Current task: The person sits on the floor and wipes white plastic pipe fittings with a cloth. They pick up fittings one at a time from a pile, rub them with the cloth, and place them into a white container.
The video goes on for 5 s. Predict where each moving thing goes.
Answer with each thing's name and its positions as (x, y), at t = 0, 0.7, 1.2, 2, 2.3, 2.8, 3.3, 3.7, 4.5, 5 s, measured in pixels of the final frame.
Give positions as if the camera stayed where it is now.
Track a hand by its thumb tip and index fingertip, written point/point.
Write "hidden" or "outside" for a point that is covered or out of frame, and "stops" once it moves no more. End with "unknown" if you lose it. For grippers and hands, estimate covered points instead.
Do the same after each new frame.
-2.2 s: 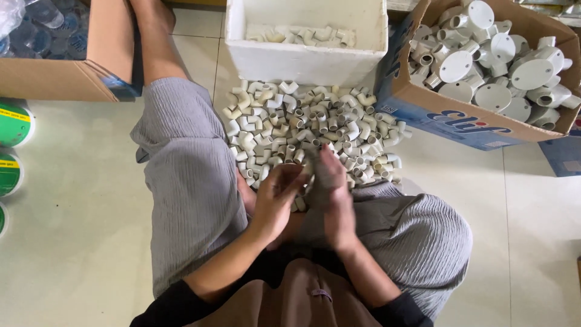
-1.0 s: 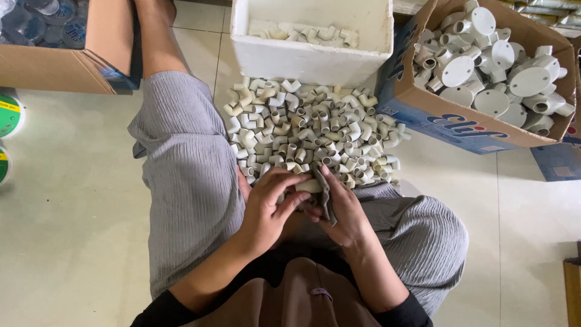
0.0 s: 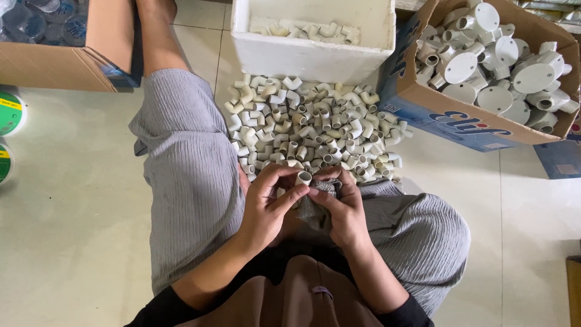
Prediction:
grey cloth: (320, 198) (321, 184) (314, 187) (322, 182) (323, 181) (321, 178) (314, 189) (346, 171) (328, 168) (323, 175)
white plastic elbow fitting: (303, 180) hidden hidden (308, 181) (306, 183) (311, 196) (316, 16) hidden hidden hidden
left hand: (307, 186)/(304, 171) (305, 182)/(313, 189) (292, 173)/(300, 189) (304, 183)/(303, 185) (312, 197)/(305, 185) (308, 206)/(307, 203) (310, 46)/(312, 24) (302, 151)/(295, 149) (321, 180)/(321, 173) (314, 183)/(312, 174)
right hand: (314, 186)/(320, 178) (308, 183)/(323, 169) (306, 188)/(310, 172) (314, 172)/(309, 164) (310, 178)/(312, 168) (310, 180)/(306, 165) (306, 187)/(304, 179) (343, 160)/(344, 153) (324, 162)/(323, 147) (315, 167)/(309, 156)

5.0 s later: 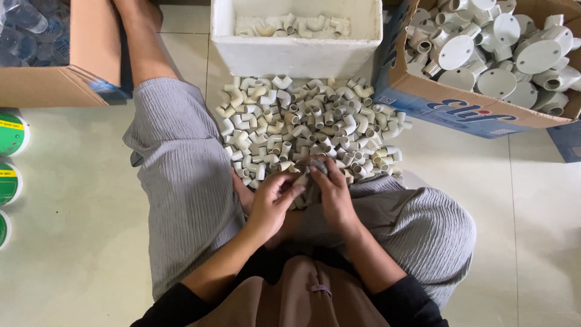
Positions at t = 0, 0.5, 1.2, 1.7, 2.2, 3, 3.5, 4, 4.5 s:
grey cloth: (314, 177) (314, 174) (324, 167) (311, 173) (298, 186) (303, 185) (297, 177) (293, 185) (300, 178)
white plastic elbow fitting: (300, 181) (295, 173) (317, 197) (298, 183) (284, 183) hidden hidden hidden (289, 185)
left hand: (304, 185)/(304, 177) (301, 175)/(298, 168) (309, 208)/(315, 203) (292, 174)/(298, 185) (284, 168)/(280, 182) (291, 175)/(299, 185) (294, 168)/(293, 168) (293, 184)/(302, 184) (300, 187)/(302, 189)
right hand: (306, 169)/(299, 158) (301, 178)/(307, 159) (311, 171)/(319, 166) (307, 176)/(304, 158) (290, 191)/(284, 168) (310, 191)/(293, 167) (303, 183)/(292, 153) (296, 185)/(287, 165) (299, 179)/(297, 169)

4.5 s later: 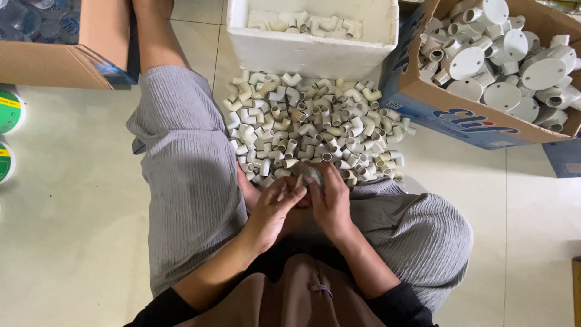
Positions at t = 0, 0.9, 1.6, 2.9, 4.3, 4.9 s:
grey cloth: (310, 176) (313, 177) (306, 183) (309, 149) (321, 165) (391, 148)
white plastic elbow fitting: (299, 183) (294, 172) (311, 195) hidden hidden hidden
left hand: (312, 185)/(312, 187) (299, 174)/(304, 173) (306, 190)/(306, 174) (302, 154)/(305, 157) (320, 183)/(317, 173) (386, 145)/(396, 135)
right hand: (309, 178)/(307, 167) (302, 179)/(311, 168) (297, 190)/(287, 177) (312, 156)/(307, 131) (312, 167)/(313, 153) (382, 144)/(378, 140)

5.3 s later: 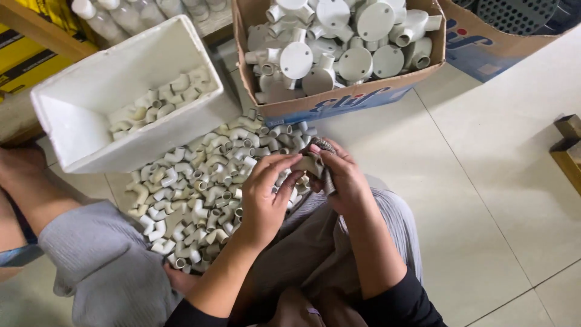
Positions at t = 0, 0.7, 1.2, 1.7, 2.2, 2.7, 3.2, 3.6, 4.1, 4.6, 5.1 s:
grey cloth: (323, 163) (367, 148) (355, 141) (350, 138) (336, 135) (340, 146) (346, 146) (302, 159) (325, 151) (354, 143) (356, 143)
white plastic elbow fitting: (306, 163) (342, 142) (343, 149) (344, 152) (335, 159) (326, 165) (325, 164) (314, 161) (302, 158) hidden hidden
left hand: (301, 171)/(301, 155) (342, 152)/(340, 128) (337, 151)/(338, 138) (331, 149)/(337, 142) (329, 145)/(339, 145) (320, 153)/(335, 163) (312, 154)/(330, 181) (290, 145)/(314, 160) (293, 171)/(292, 163) (269, 131)/(268, 134) (320, 147)/(308, 142)
right hand: (315, 148)/(310, 147) (349, 139)/(356, 124) (349, 153)/(350, 123) (347, 147)/(353, 120) (333, 141)/(338, 111) (321, 148)/(322, 144) (329, 136)/(320, 150) (300, 161)/(291, 146) (311, 144)/(309, 151) (362, 119)/(351, 120) (368, 120)/(353, 121)

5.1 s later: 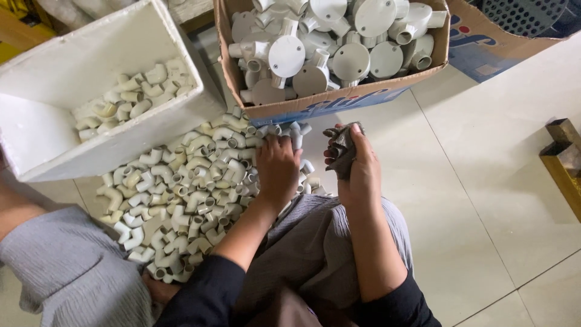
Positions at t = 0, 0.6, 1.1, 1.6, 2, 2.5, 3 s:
grey cloth: (342, 150) (306, 152) (237, 210) (170, 263) (154, 257) (132, 277) (165, 233)
white plastic elbow fitting: hidden (301, 177) (218, 204) (158, 253) (120, 270) (97, 266) (143, 256)
left hand: (304, 152)/(291, 147) (306, 185)/(313, 185) (221, 203)/(243, 215) (153, 246)/(177, 250) (96, 301)/(88, 275) (76, 284)/(81, 266) (118, 274)/(114, 257)
right hand: (355, 127)/(339, 126) (299, 146)/(293, 145) (234, 212)/(219, 194) (166, 269)/(147, 250) (153, 271)/(133, 247) (118, 274)/(125, 253) (130, 244)/(179, 203)

